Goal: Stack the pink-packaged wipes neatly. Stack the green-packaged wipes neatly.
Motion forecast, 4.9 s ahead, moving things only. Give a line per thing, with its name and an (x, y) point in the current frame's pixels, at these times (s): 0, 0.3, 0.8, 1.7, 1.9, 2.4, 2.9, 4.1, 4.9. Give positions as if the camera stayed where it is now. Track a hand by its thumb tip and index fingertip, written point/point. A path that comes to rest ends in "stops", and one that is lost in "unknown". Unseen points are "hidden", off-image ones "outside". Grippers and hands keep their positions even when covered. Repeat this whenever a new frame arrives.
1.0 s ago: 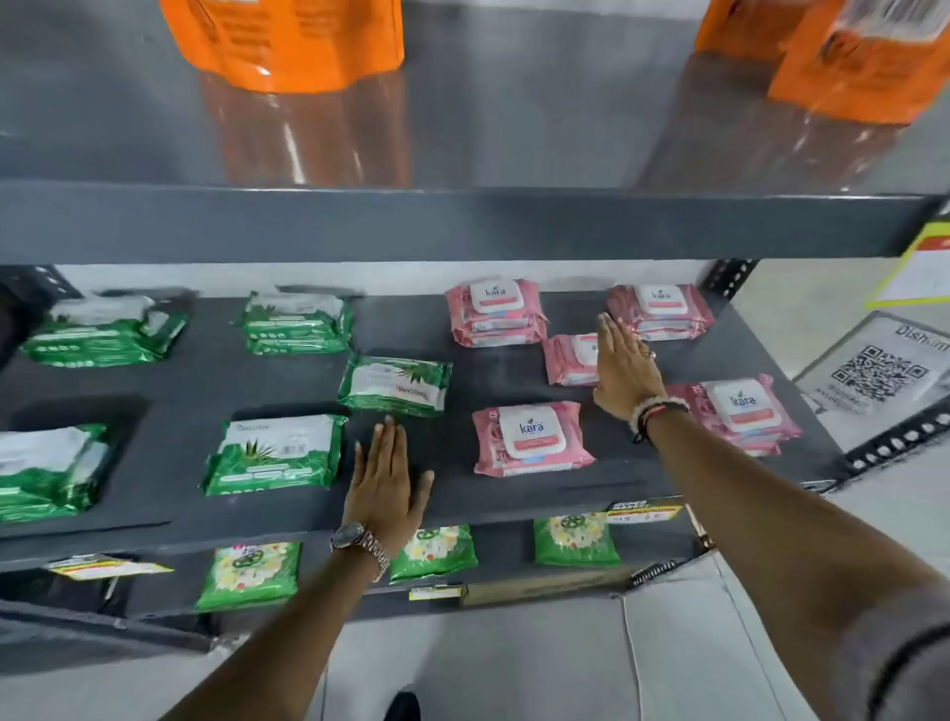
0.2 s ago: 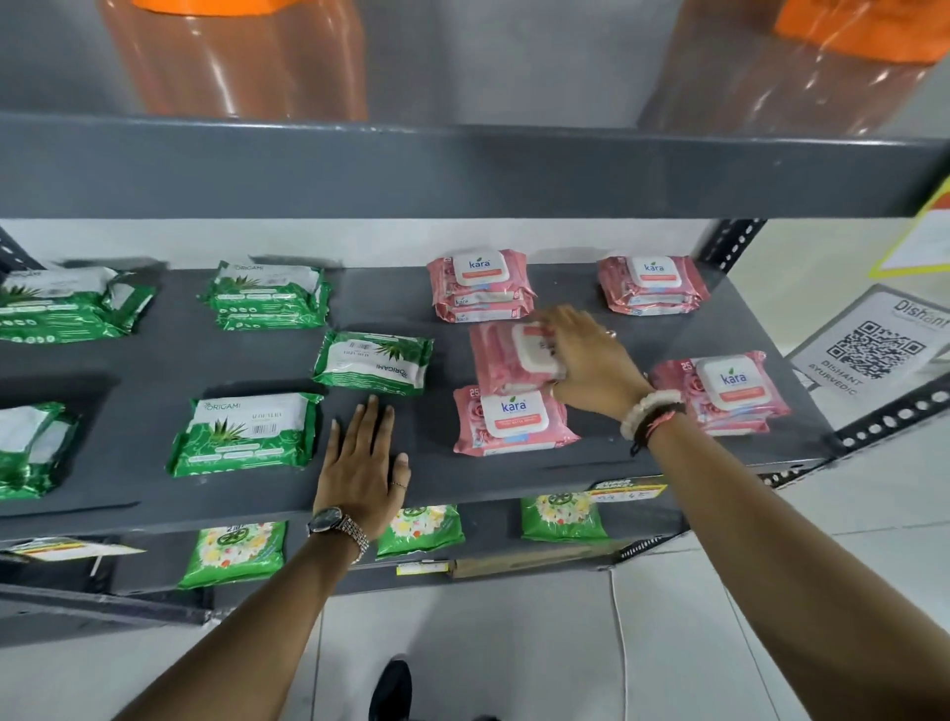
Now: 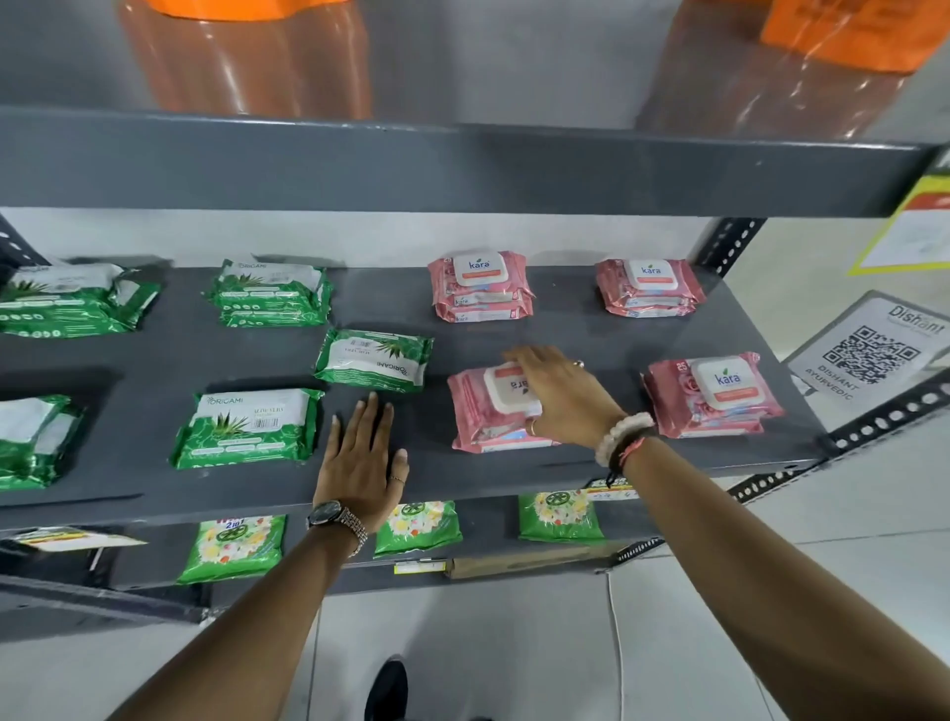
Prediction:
green and white wipes pack: (374, 360) (374, 360) (374, 360) (374, 360) (374, 360) (374, 360) (367, 355) (245, 420) (240, 412)
left hand: (400, 448)/(383, 409) (398, 449)/(383, 410) (398, 449)/(385, 410) (398, 450)/(384, 411) (399, 451)/(383, 411) (246, 450)/(222, 404) (149, 471)/(145, 424) stops
right hand: (532, 423)/(511, 358) (519, 425)/(512, 359) (540, 372)/(530, 341) (512, 423)/(513, 358) (517, 431)/(517, 367) (395, 397)/(402, 327) (355, 392)/(370, 329) (205, 398)/(222, 355) (197, 445)/(222, 377)

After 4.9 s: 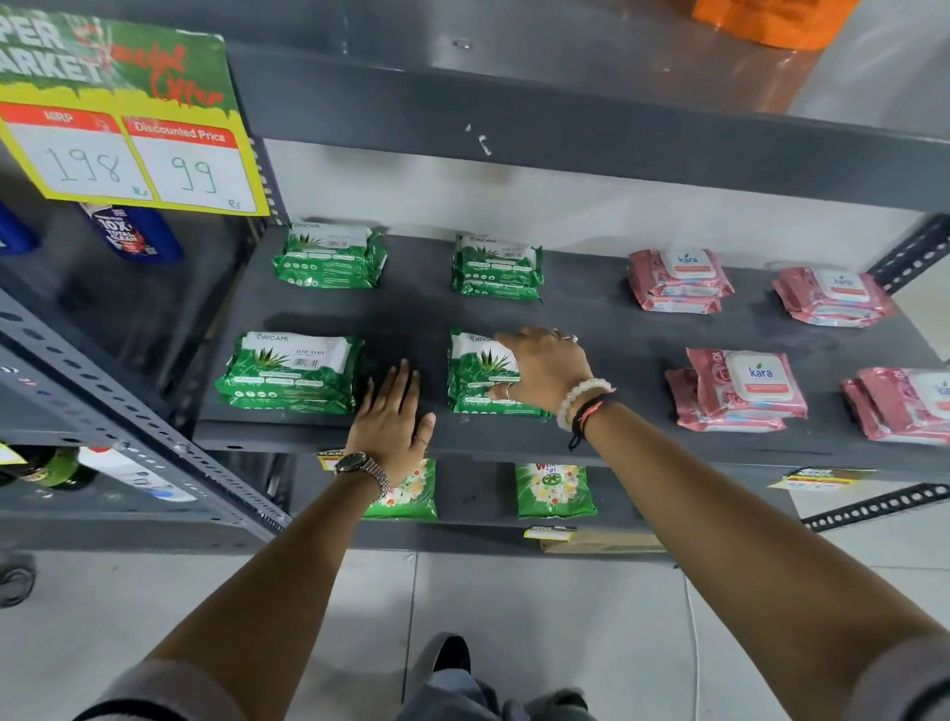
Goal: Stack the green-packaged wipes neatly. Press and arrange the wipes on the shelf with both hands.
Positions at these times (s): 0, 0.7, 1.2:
left hand: (430, 412)/(411, 375) (549, 356)/(529, 315) (542, 354)/(523, 322)
right hand: (489, 392)/(500, 336) (706, 340)/(731, 311) (743, 345)/(729, 349)

